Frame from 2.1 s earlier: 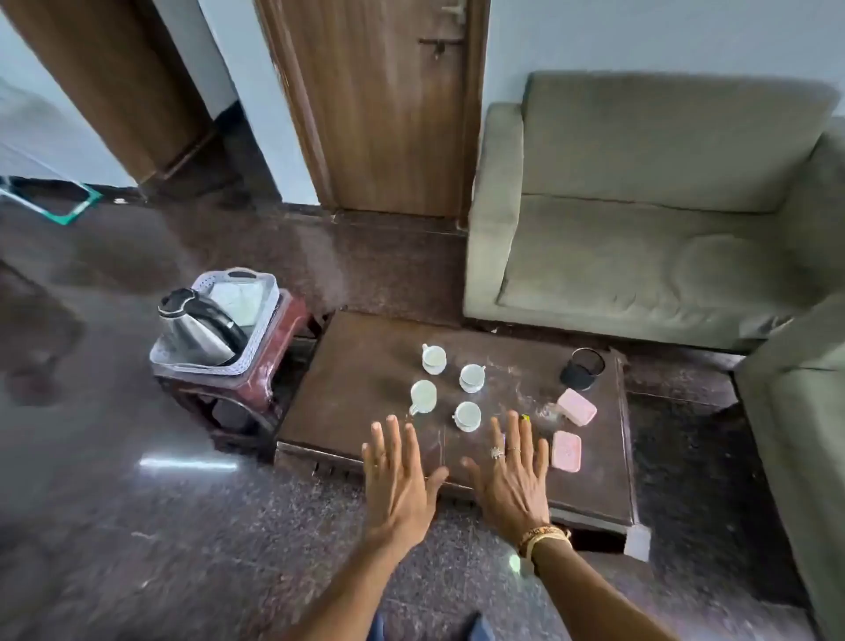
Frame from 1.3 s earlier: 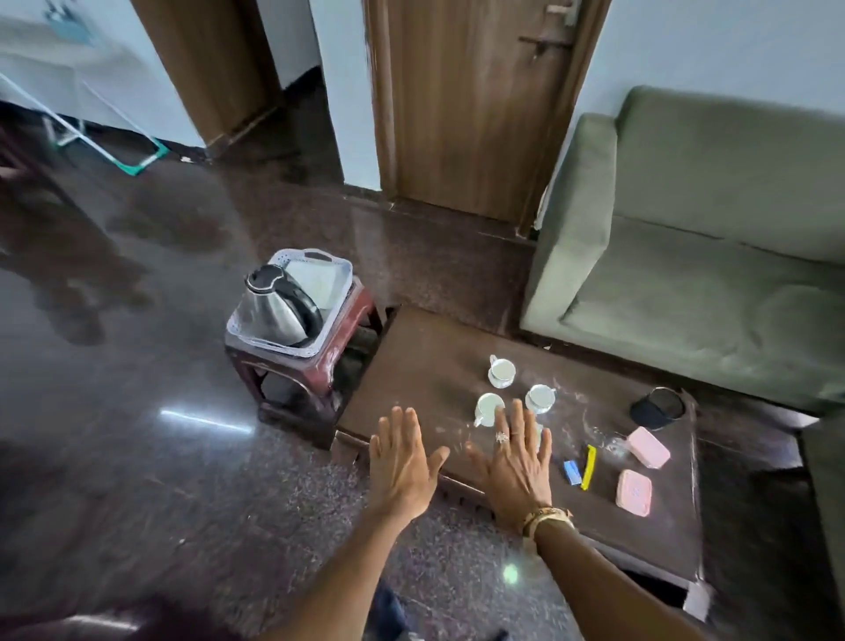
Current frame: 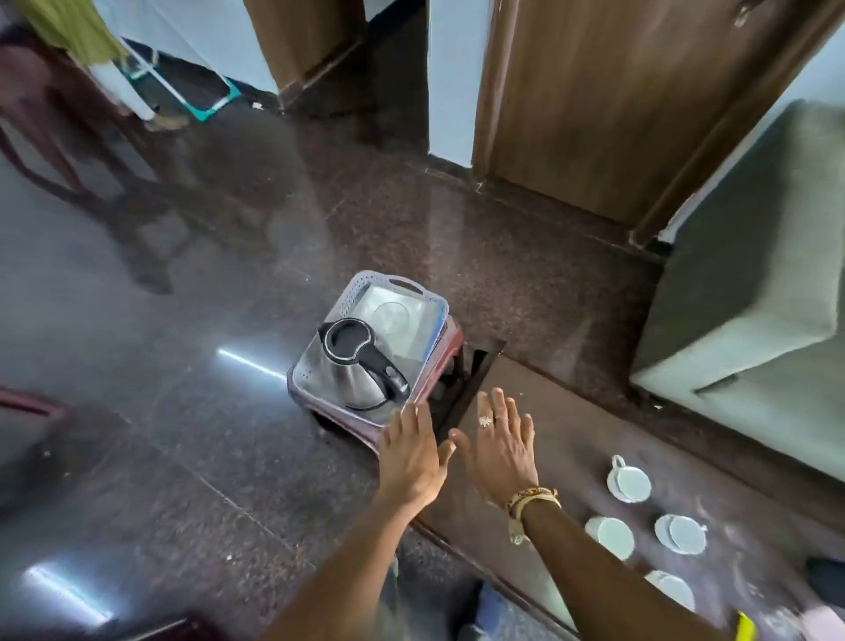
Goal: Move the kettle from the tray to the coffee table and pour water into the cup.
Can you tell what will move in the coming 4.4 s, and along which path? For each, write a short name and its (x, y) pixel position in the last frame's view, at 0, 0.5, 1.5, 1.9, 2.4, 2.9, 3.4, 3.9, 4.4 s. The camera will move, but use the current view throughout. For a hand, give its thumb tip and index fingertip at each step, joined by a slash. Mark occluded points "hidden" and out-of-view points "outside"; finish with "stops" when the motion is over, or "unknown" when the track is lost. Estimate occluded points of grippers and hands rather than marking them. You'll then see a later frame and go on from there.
clear drinking glass: (391, 321) (391, 321) (390, 320) (398, 309) (461, 327) (602, 447) (764, 555) (799, 553) (766, 539)
left hand: (452, 436)/(421, 403) (406, 319)/(397, 282) (371, 317)/(380, 310) (382, 303)/(393, 290) (449, 320)/(470, 308) (585, 441)/(596, 430) (744, 551)/(761, 539) (787, 553)/(788, 539) (758, 546)/(766, 533)
right hand: (455, 427)/(487, 392) (416, 317)/(447, 294) (394, 340)/(402, 297) (391, 331)/(411, 292) (441, 350)/(474, 307) (576, 460)/(628, 434) (729, 562)/(787, 542) (777, 564)/(821, 546) (742, 548)/(783, 533)

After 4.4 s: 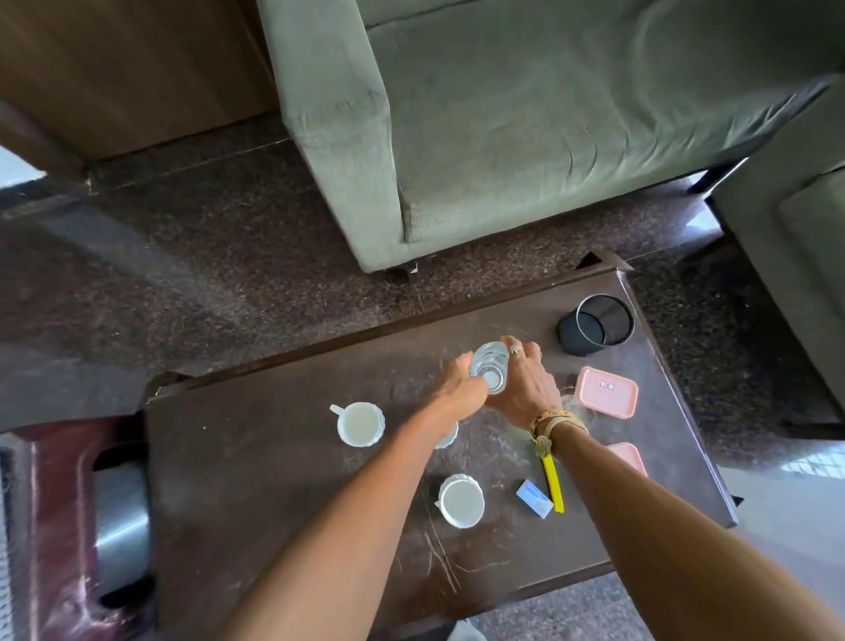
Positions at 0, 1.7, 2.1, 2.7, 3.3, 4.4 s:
left hand: (477, 391)/(486, 361) outside unknown
right hand: (475, 400)/(501, 344) outside unknown

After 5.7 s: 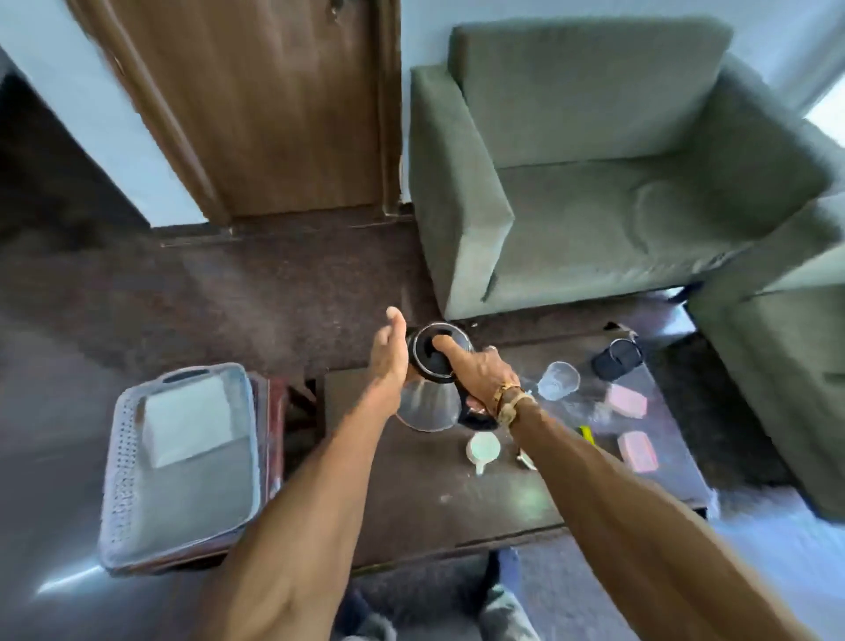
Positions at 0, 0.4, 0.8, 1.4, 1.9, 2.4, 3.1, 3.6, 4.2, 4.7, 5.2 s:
steel electric kettle with black handle: (434, 381) (587, 401) (636, 428) (623, 432) (612, 424) (614, 427) (613, 426) (616, 430) stops
left hand: (393, 307)/(406, 325) (568, 318)/(573, 342) (602, 351)/(639, 372) (577, 367)/(605, 385) (565, 368)/(597, 385) (567, 370)/(597, 388) (567, 368)/(596, 391) (565, 373)/(595, 400) (568, 376)/(595, 402) (577, 386)/(597, 406) (579, 386)/(599, 406)
right hand: (437, 344)/(457, 342) (634, 341)/(621, 380) (702, 370)/(671, 399) (669, 373)/(656, 412) (651, 360)/(648, 403) (643, 349)/(636, 393) (630, 347)/(628, 386) (627, 346)/(631, 382) (627, 341)/(624, 382) (628, 342)/(629, 379) (630, 342)/(631, 379)

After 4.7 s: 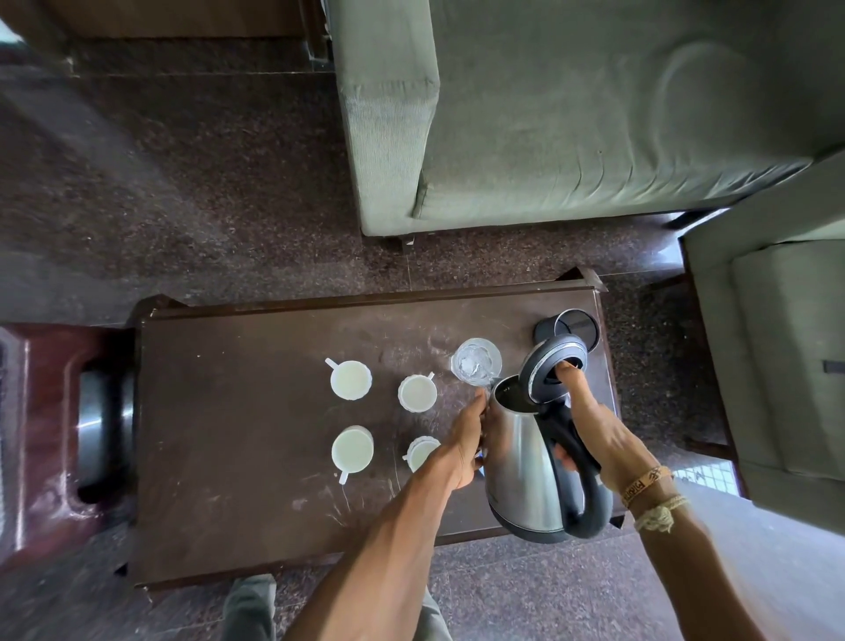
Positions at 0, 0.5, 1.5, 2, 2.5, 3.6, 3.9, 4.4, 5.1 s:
steel electric kettle with black handle: (531, 460) (531, 463) (545, 480) (550, 483) (559, 490) (560, 488) (556, 481) (537, 459) (530, 482)
left hand: (485, 389)/(508, 419) (487, 391)/(510, 421) (494, 399)/(518, 430) (499, 402)/(521, 433) (507, 407)/(527, 436) (505, 406)/(526, 434) (505, 402)/(526, 430) (506, 401)/(526, 406) (509, 410)/(527, 409)
right hand: (560, 363)/(549, 415) (561, 364)/(551, 418) (571, 373)/(562, 424) (573, 369)/(566, 432) (578, 374)/(570, 435) (571, 366)/(575, 428) (581, 367)/(573, 442) (574, 401)/(570, 415) (563, 423)/(576, 473)

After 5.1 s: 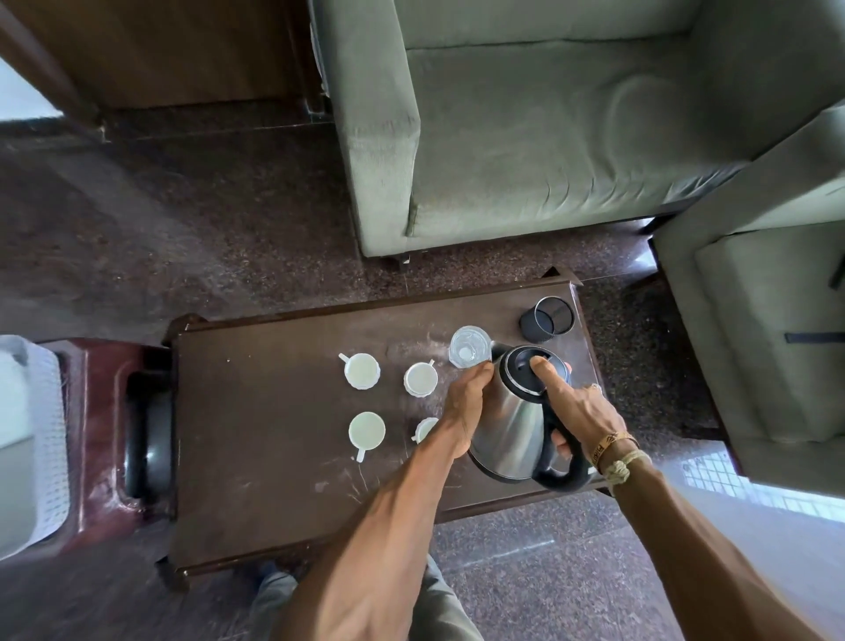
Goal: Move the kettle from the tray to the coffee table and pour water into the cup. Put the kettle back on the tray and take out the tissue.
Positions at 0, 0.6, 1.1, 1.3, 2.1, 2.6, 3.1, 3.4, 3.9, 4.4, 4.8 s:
steel electric kettle with black handle: (515, 420) (524, 418) (509, 400) (487, 373) (486, 374) (487, 387) (488, 394) (477, 400) (341, 358) (79, 415) outside
left hand: (494, 366)/(510, 366) (501, 369)/(511, 360) (489, 346)/(498, 333) (462, 315)/(467, 302) (459, 314)/(469, 309) (465, 327)/(471, 318) (464, 330)/(472, 318) (445, 338)/(455, 331) (265, 301)/(297, 303) outside outside
right hand: (533, 361)/(552, 409) (570, 381)/(574, 400) (595, 379)/(575, 431) (581, 337)/(560, 385) (587, 340)/(565, 386) (576, 361)/(560, 399) (566, 370)/(566, 410) (541, 371)/(550, 408) (306, 283)/(397, 345) outside/(114, 364) outside

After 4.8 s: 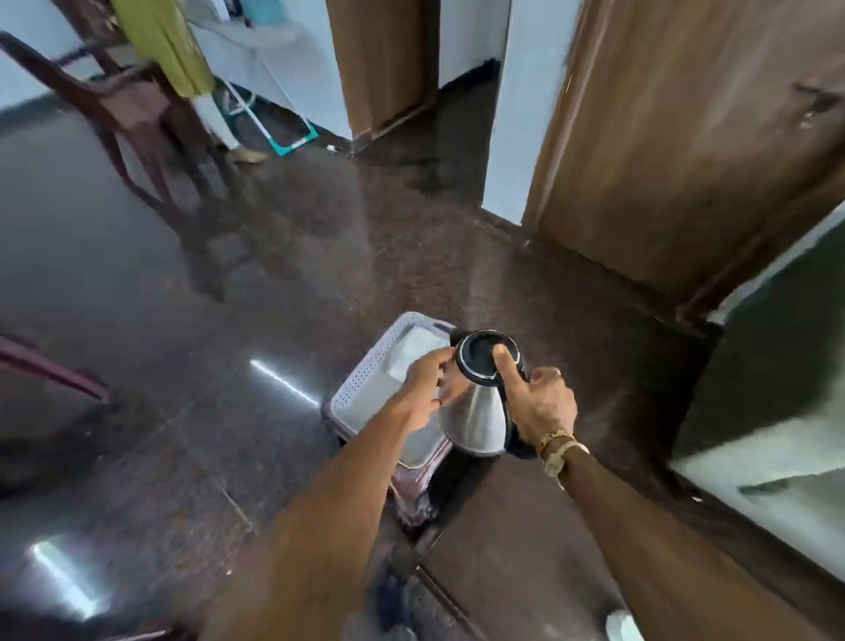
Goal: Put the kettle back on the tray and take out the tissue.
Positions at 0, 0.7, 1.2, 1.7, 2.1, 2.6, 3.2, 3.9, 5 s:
steel electric kettle with black handle: (479, 397) (384, 380) (381, 394) (387, 399) (388, 400) (383, 395) (393, 395) stops
left hand: (457, 353)/(466, 359) (352, 348)/(364, 344) (352, 367)/(363, 364) (359, 377)/(367, 377) (356, 372)/(365, 374) (350, 355)/(364, 372) (407, 359)/(405, 374) (522, 395)/(514, 394) (456, 343)/(455, 338)
right hand: (498, 349)/(521, 393) (386, 339)/(406, 362) (381, 356)/(403, 372) (388, 365)/(408, 380) (388, 368)/(408, 381) (380, 366)/(397, 401) (453, 385)/(474, 411) (569, 415)/(588, 419) (484, 348)/(489, 358)

